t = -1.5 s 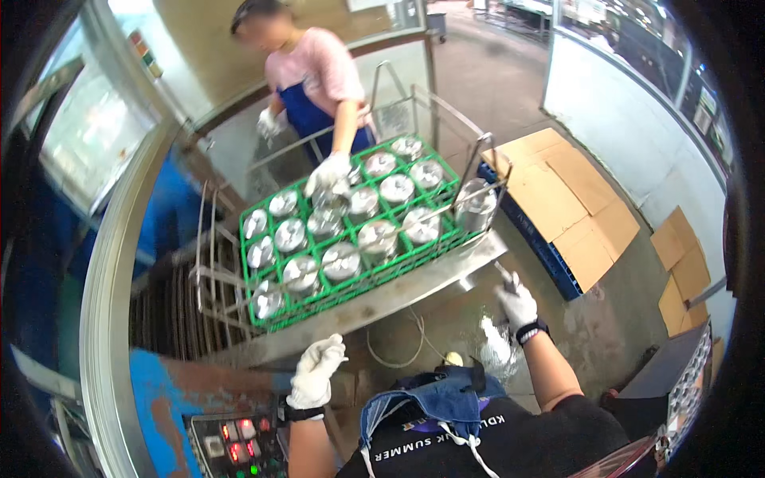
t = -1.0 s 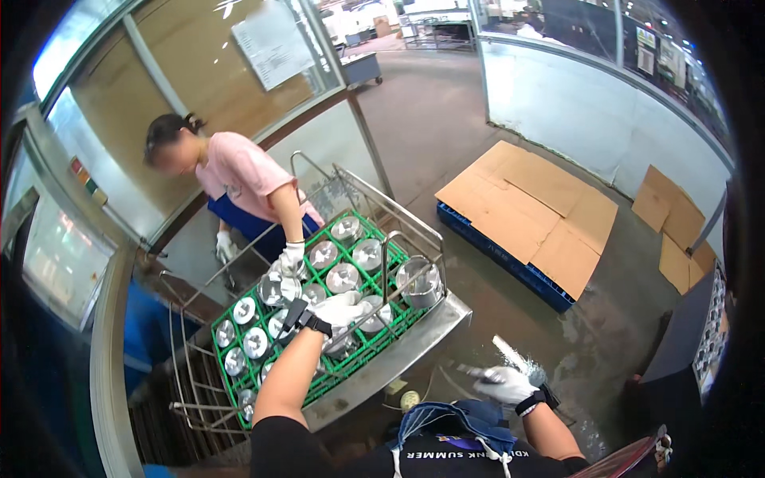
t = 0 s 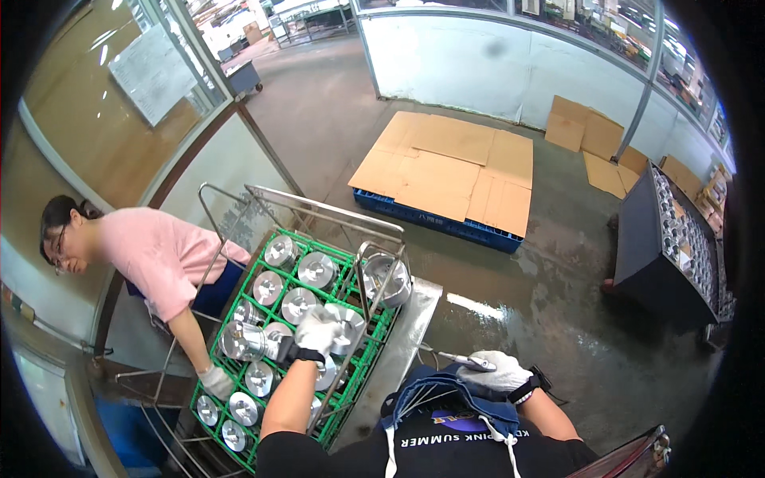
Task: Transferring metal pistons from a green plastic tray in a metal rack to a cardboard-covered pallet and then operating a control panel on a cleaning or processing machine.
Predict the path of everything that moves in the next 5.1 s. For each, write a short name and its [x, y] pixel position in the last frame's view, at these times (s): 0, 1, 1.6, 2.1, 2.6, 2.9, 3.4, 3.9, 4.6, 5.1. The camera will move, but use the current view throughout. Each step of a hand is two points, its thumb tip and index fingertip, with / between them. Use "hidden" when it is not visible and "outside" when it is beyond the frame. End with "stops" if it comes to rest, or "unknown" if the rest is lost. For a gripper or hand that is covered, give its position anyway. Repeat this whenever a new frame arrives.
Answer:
air blow gun: [469, 362] [416, 346] [391, 327] [389, 322] [313, 348] [264, 351] [280, 389] [322, 430] stops
metal piston: [341, 329] [327, 296] [330, 297] [330, 297] [330, 297] [330, 297] [330, 297] [330, 297] [339, 295] [340, 278]
left hand: [333, 330]/[330, 319] [314, 292]/[308, 286] [278, 327]/[276, 319] [283, 434]/[278, 431] [288, 430]/[290, 432] [289, 427]/[295, 432] [294, 429]/[297, 433] [285, 442]/[293, 451] [283, 439]/[291, 445] [284, 437]/[287, 440]
right hand: [461, 376]/[465, 370] [402, 355]/[408, 351] [389, 340]/[401, 335] [388, 337]/[394, 321] [315, 374]/[330, 363] [276, 365]/[287, 354] [281, 410]/[277, 395] [409, 388]/[378, 381] [372, 295]/[362, 305] [369, 280]/[357, 281]

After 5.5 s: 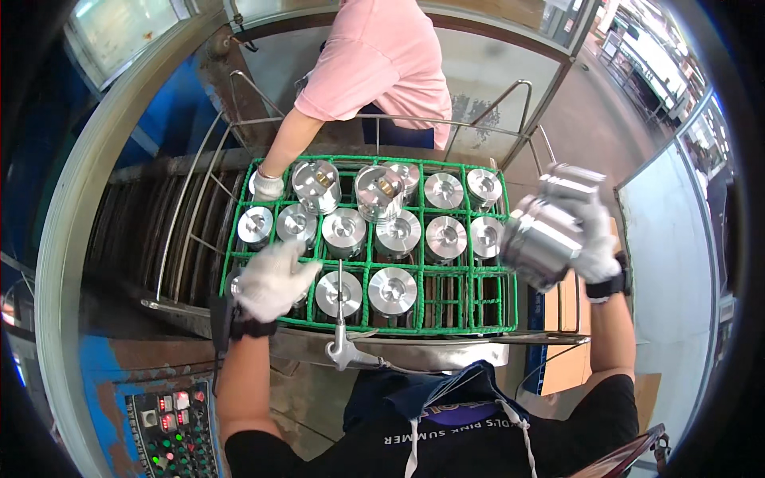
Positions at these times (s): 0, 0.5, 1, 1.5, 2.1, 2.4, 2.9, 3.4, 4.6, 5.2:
metal piston: [570, 191] [639, 391] [527, 474] outside outside outside [597, 431] [586, 380] [580, 376] [580, 376]
metal piston: [540, 241] [609, 397] [509, 455] [504, 471] [536, 476] [561, 468] [583, 429] [570, 384] stops
metal piston: [317, 185] [311, 185] [307, 143] [609, 379] [577, 375] [586, 378] [572, 378] [541, 388] [556, 384] [556, 384]
left hand: [315, 267]/[303, 263] [322, 216]/[322, 193] [324, 112]/[325, 99] [637, 382]/[637, 357] [574, 376]/[575, 370] [581, 382]/[582, 379] [564, 391]/[562, 387] [534, 405]/[529, 404] [494, 463]/[483, 458] [479, 446]/[467, 439]
right hand: [552, 228]/[553, 198] [621, 404]/[633, 391] [521, 463]/[518, 466] [511, 477]/[511, 477] outside [563, 473]/[561, 476] [585, 431]/[584, 432] [573, 386]/[574, 385] [569, 430]/[567, 433] [559, 405]/[557, 397]

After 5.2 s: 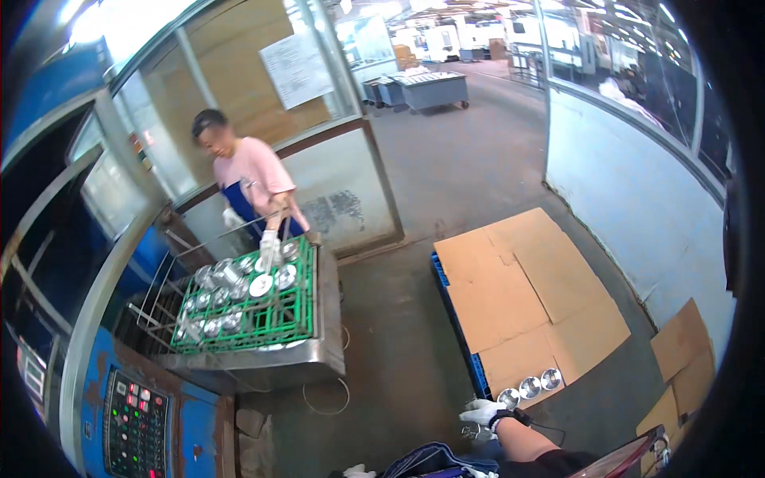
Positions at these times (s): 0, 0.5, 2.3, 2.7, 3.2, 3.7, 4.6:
metal piston: [228, 274] [228, 274] [219, 268] [222, 274] [171, 293] [296, 432] outside
metal piston: [206, 277] [206, 277] [218, 279] [217, 280] [206, 274] [188, 298] [453, 474]
left hand: [374, 470]/[365, 465] outside [222, 287]/[223, 286] [221, 288]/[224, 283] [203, 263]/[207, 263] [174, 305]/[186, 281] outside/[454, 472]
right hand: [462, 417]/[471, 410] [375, 371]/[386, 359] [212, 284]/[215, 277] [218, 275]/[217, 274] [159, 303]/[171, 305] [273, 432]/[276, 424] outside

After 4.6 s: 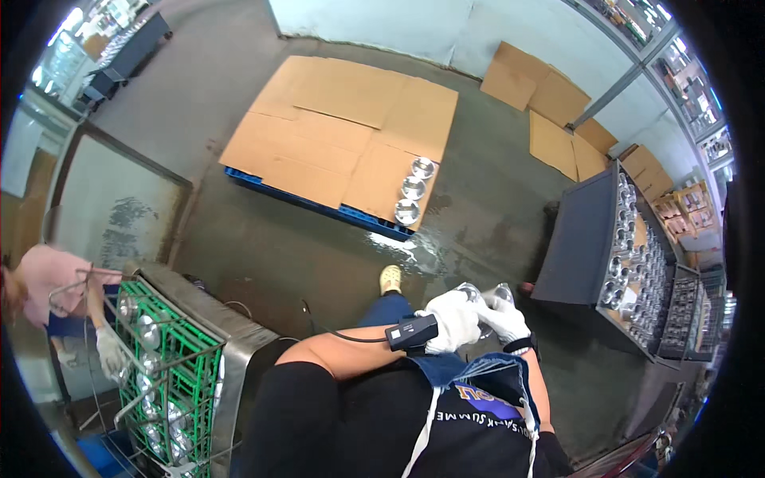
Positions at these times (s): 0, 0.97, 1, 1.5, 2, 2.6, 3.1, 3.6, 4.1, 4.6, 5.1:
air blow gun: [184, 464] [184, 464] [184, 464] [184, 464] [184, 464] [184, 464] [184, 464] [184, 464] [184, 464] [182, 463] [207, 468]
metal piston: [498, 299] [472, 129] [462, 129] [438, 136] [431, 135] stops
metal piston: [469, 305] [458, 155] [449, 155] [430, 158] [423, 155] stops
left hand: [471, 309]/[465, 302] [410, 322]/[390, 319] [418, 338]/[399, 338] [469, 338]/[457, 350] [469, 326]/[462, 335] [431, 326]/[430, 333] [448, 332]/[454, 332] unknown
right hand: [472, 309]/[476, 307] [459, 149]/[457, 145] [457, 148]/[456, 143] [430, 152]/[428, 149] [428, 158]/[423, 145] [488, 207]/[492, 206] [430, 219]/[428, 212] [376, 275]/[371, 260] [279, 379]/[266, 365] [199, 468]/[168, 448] [215, 471]/[204, 470]

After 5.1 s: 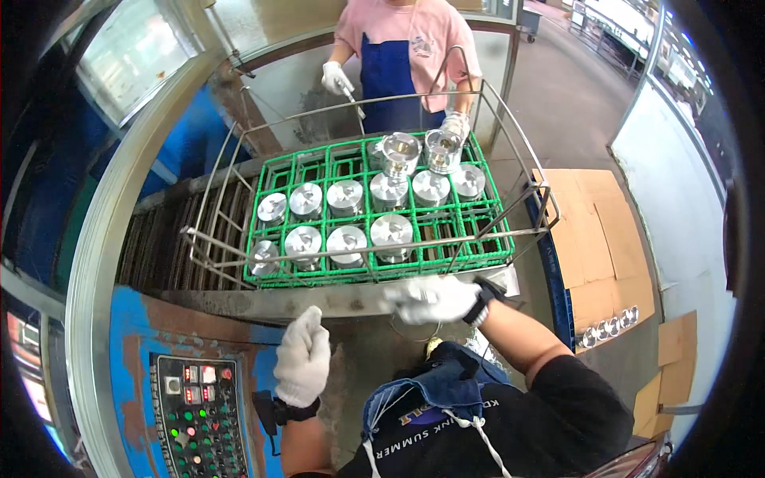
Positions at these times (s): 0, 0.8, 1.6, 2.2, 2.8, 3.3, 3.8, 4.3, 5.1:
air blow gun: [400, 299] [479, 279] [477, 283] [467, 255] [457, 258] [499, 315] [489, 304] [490, 300] [510, 275]
metal piston: [391, 235] [393, 243] [398, 220] [408, 187] [413, 206] [473, 232] stops
metal piston: [347, 245] [347, 245] [347, 245] [347, 245] [347, 245] [348, 246] [350, 246] [344, 247] [359, 207]
left hand: [323, 332]/[316, 314] [391, 235]/[385, 216] [401, 210]/[409, 193] [379, 162]/[399, 164] [406, 186]/[412, 180] [467, 231]/[477, 221] [354, 244]/[356, 228] [344, 254]/[349, 235] [350, 203]/[361, 188]
right hand: [404, 311]/[385, 294] [458, 320]/[463, 320] [447, 323]/[454, 323] [451, 293]/[456, 295] [438, 307]/[443, 293] [471, 344]/[476, 341] [477, 333]/[482, 332] [446, 330]/[454, 332] [436, 314]/[437, 313]

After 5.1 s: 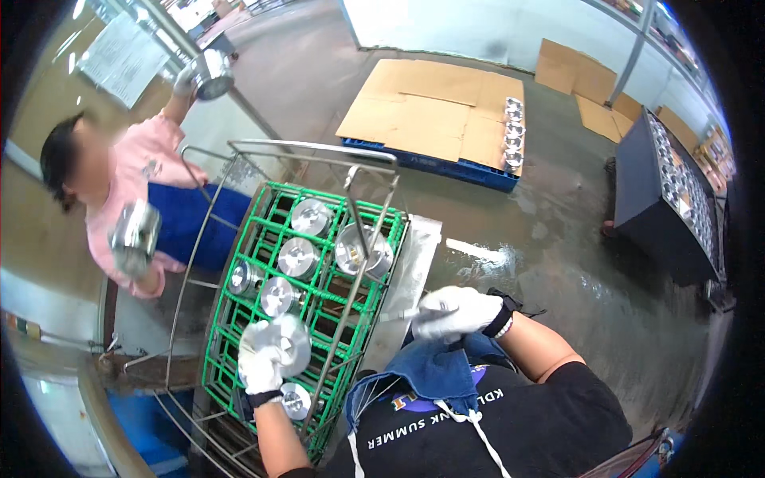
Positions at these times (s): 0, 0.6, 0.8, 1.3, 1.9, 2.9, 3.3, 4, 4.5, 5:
air blow gun: [428, 311] [417, 321] [423, 301] [401, 288] [405, 300] [429, 307] [394, 299] [353, 313] [403, 307] [457, 297]
metal piston: [282, 344] [277, 307] [295, 301] [312, 291] stops
metal piston: [298, 257] [298, 257] [298, 257] [298, 257] [299, 262] [303, 261] [250, 251] [230, 271] [253, 223] [260, 213]
left hand: [274, 349]/[264, 330] [239, 312]/[256, 294] [279, 302]/[279, 288] [293, 297]/[291, 286] [307, 262]/[289, 254] [306, 258]/[295, 249] [242, 275]/[242, 270] [228, 280]/[225, 264] [274, 229]/[265, 215] [295, 234]/[286, 220]
right hand: [421, 336]/[419, 330] [409, 335]/[427, 329] [416, 328]/[429, 322] [397, 306]/[407, 302] [397, 316]/[404, 307] [420, 325]/[422, 316] [378, 318]/[382, 308] [342, 318]/[356, 314] [394, 317]/[400, 313] [453, 307]/[448, 299]

